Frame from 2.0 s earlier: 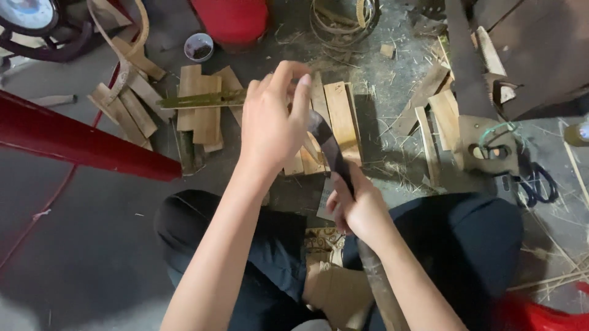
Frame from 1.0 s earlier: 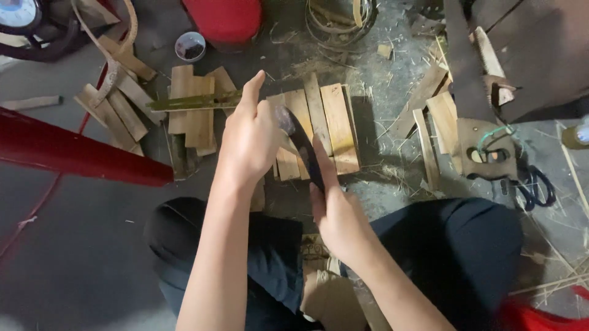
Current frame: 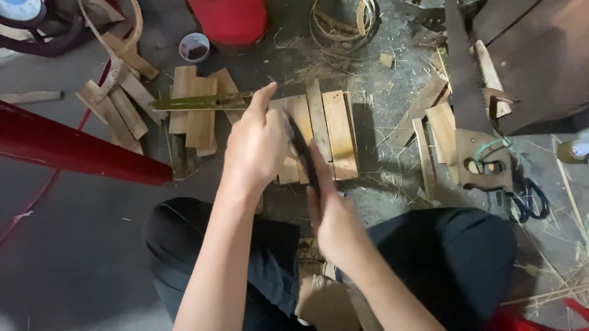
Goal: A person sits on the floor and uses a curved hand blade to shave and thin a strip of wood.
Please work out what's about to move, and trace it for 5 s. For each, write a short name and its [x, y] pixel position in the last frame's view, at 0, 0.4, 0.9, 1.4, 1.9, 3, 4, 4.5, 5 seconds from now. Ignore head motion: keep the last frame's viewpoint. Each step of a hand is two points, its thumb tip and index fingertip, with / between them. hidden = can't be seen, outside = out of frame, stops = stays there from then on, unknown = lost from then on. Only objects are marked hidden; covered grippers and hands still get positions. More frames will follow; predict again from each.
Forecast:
curved hand blade with wooden handle: [310, 170] [315, 170] [318, 174] [324, 168] [320, 161] [306, 168] [308, 174] [306, 175] [332, 181]
pale grooved wood strip: [291, 150] [297, 151] [296, 155] [291, 154] [288, 154] [292, 155] [293, 158] [293, 164] [260, 178]
left hand: [267, 113]/[269, 84] [276, 117]/[276, 86] [275, 127]/[263, 86] [264, 121]/[252, 84] [260, 121]/[247, 84] [266, 121]/[251, 85] [263, 127]/[253, 89] [267, 131]/[258, 93] [216, 163]/[214, 131]
right hand: [314, 193]/[326, 139] [319, 198]/[329, 140] [320, 200]/[323, 148] [320, 199]/[333, 140] [319, 200]/[329, 142] [313, 205]/[320, 152] [312, 200]/[310, 203] [312, 205]/[314, 195] [337, 201]/[341, 197]

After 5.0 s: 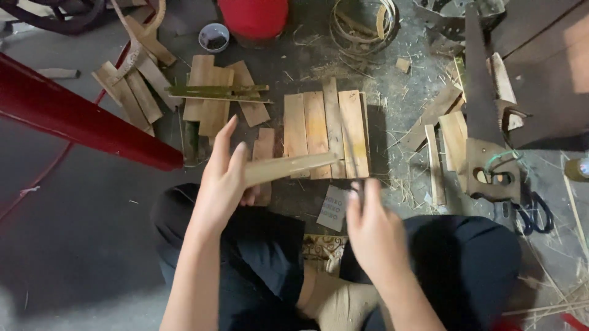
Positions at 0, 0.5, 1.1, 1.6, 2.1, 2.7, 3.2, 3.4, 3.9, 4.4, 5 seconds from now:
curved hand blade with wooden handle: [354, 175] [327, 203] [338, 244] [338, 244] [338, 244] [338, 244] [326, 224] [327, 227] [310, 234] [292, 245] [299, 249]
pale grooved wood strip: [281, 167] [245, 155] [337, 192] [356, 205] [352, 210] [302, 183] [289, 179] [278, 189] [297, 198] [297, 209] [304, 217]
thin wood sliver: hidden hidden [336, 218] [361, 237] [386, 210] [410, 193] [425, 182] stops
left hand: [241, 148]/[239, 118] [222, 210]/[212, 188] [295, 251]/[286, 218] [324, 267]/[329, 257] [322, 259]/[320, 273] [290, 234]/[284, 252] [283, 231]/[287, 238] [278, 232]/[284, 237] [282, 252]/[284, 261] [268, 263]/[275, 283] [271, 272]/[273, 297]
right hand: [352, 197]/[356, 194] [329, 223]/[345, 212] [361, 213]/[358, 221] [361, 222]/[359, 234] [395, 220]/[402, 237] [458, 210]/[491, 195] [332, 254]/[350, 222] [343, 257]/[352, 230] [335, 266]/[349, 252] [322, 272]/[343, 250] [337, 281]/[360, 262]

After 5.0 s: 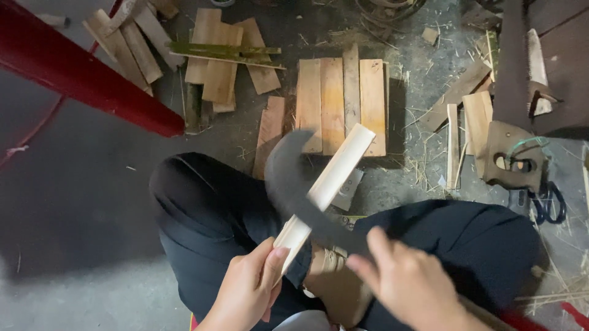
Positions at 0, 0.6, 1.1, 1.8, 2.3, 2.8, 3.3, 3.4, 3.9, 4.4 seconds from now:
curved hand blade with wooden handle: [327, 228] [519, 120] [359, 214] [363, 196] [365, 183] [351, 191] [359, 206] stops
pale grooved wood strip: [324, 193] [315, 203] [330, 180] [331, 194] [332, 163] [338, 166] [362, 171] [360, 169] [360, 173] [355, 178]
left hand: [286, 249]/[287, 275] [276, 249]/[275, 278] [305, 237]/[292, 250] [289, 255]/[287, 270] [312, 225]/[321, 228] [319, 225]/[326, 233] [332, 233]/[331, 245] [332, 231]/[329, 246] [335, 236]/[333, 240] [329, 238]/[324, 241]
right hand: [354, 261]/[378, 243] [514, 147]/[506, 161] [381, 260]/[388, 244] [425, 197]/[442, 204] [361, 203]/[369, 213] [355, 201]/[364, 201] [359, 206]/[359, 227] [376, 202]/[367, 223] [371, 206]/[386, 174] [419, 177]/[440, 177]

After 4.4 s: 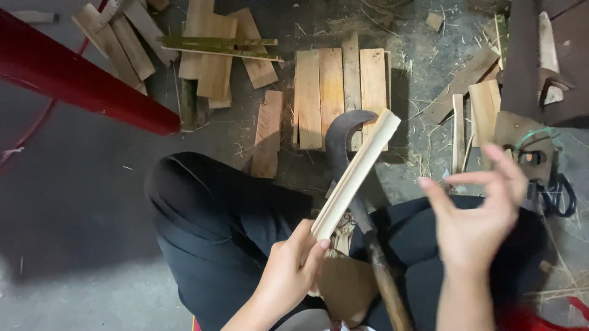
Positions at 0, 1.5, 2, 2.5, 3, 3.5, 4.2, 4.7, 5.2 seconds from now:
curved hand blade with wooden handle: [363, 219] [363, 219] [363, 219] [363, 219] [363, 219] [363, 219] [370, 208] [303, 234] [320, 216]
pale grooved wood strip: [353, 179] [348, 175] [439, 145] [449, 151] [363, 271] [300, 192] [291, 172] [307, 171] [315, 171]
left hand: [327, 242]/[322, 245] [337, 237]/[335, 241] [288, 215]/[262, 171] [148, 190]/[148, 188] [325, 290]/[317, 265] [289, 248]/[295, 266] [285, 222]/[296, 234] [287, 232]/[296, 252] [298, 234]/[295, 255]
right hand: [421, 179]/[443, 179] [349, 216]/[351, 221] [420, 192]/[419, 195] [460, 178]/[453, 177] [378, 262]/[400, 266] [392, 193]/[402, 176] [371, 242]/[372, 234] [334, 253]/[352, 229] [347, 237]/[376, 220]

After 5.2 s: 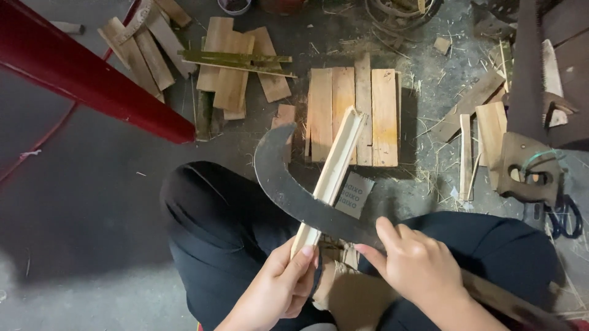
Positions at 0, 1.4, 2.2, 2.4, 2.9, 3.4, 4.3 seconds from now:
curved hand blade with wooden handle: [339, 225] [435, 155] [368, 198] [365, 200] [360, 191] stops
pale grooved wood strip: [330, 182] [340, 213] [329, 176] [327, 175] [314, 181] [330, 188] [341, 192]
left hand: [312, 243]/[309, 264] [323, 270]/[322, 286] [309, 239]/[314, 254] [311, 235]/[315, 249] [291, 213]/[325, 235] [303, 223]/[338, 248] [333, 234]/[342, 254]
right hand: [359, 248]/[388, 232] [440, 190]/[456, 196] [367, 219]/[382, 231] [364, 225]/[383, 230] [352, 220]/[349, 206] [331, 215]/[330, 225] [335, 218]/[327, 219]

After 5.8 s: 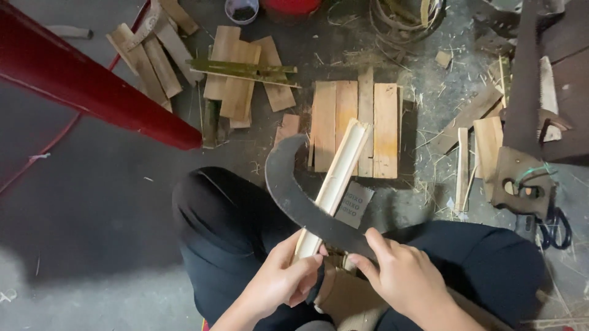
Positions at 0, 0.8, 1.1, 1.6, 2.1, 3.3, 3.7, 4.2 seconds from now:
curved hand blade with wooden handle: [333, 232] [383, 171] [497, 116] [333, 224] [481, 124] [370, 173] stops
pale grooved wood strip: [334, 188] [346, 188] [331, 167] [336, 166] [322, 183] [339, 222] [325, 168] [337, 157]
left hand: [321, 253]/[324, 253] [339, 249]/[345, 227] [324, 221]/[324, 225] [316, 213]/[316, 243] [305, 230]/[302, 253] [271, 205]/[317, 236] [349, 198]/[359, 197] [336, 198]/[354, 198]
right hand: [355, 258]/[371, 239] [405, 199]/[417, 193] [497, 157]/[490, 174] [356, 255]/[371, 229] [479, 150]/[476, 190] [412, 158]/[407, 160] [364, 210]/[369, 206] [354, 224]/[355, 239]

